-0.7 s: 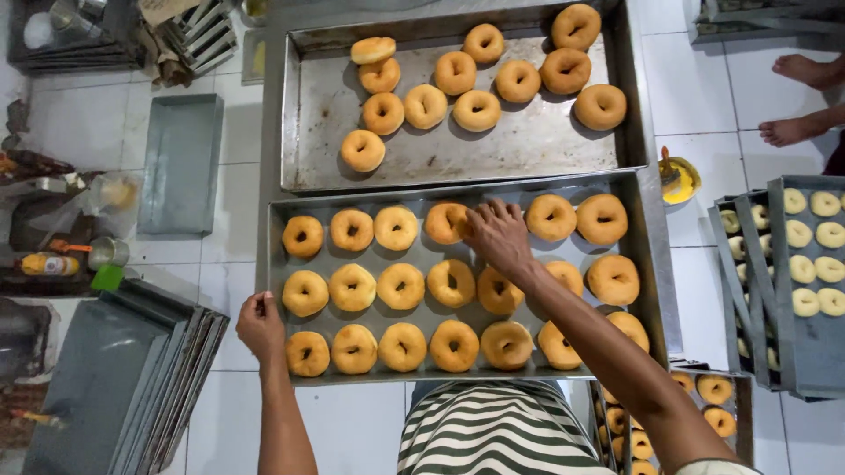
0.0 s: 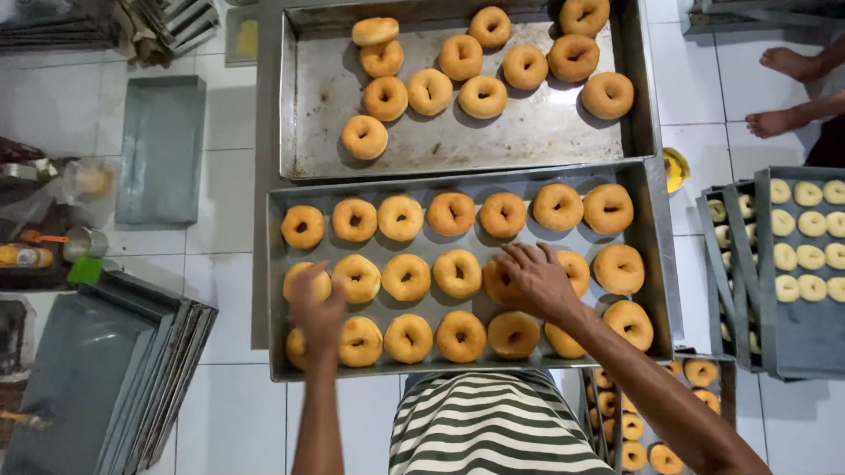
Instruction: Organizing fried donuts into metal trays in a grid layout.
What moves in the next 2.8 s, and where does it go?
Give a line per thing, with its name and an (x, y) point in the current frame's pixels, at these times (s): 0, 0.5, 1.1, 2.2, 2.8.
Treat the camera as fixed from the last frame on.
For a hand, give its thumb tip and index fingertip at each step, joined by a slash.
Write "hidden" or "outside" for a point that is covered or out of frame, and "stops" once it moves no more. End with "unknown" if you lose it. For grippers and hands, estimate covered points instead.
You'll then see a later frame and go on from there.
golden fried donut: (504, 280) (524, 270) stops
left hand: (329, 276)/(314, 274) (433, 283)/(427, 265) (437, 286)/(431, 269) (367, 291)/(356, 279) (375, 288)/(364, 276)
right hand: (505, 297)/(495, 254) (545, 289)/(546, 248) (571, 282)/(577, 247) (599, 237)/(604, 224) (580, 225)/(585, 218)

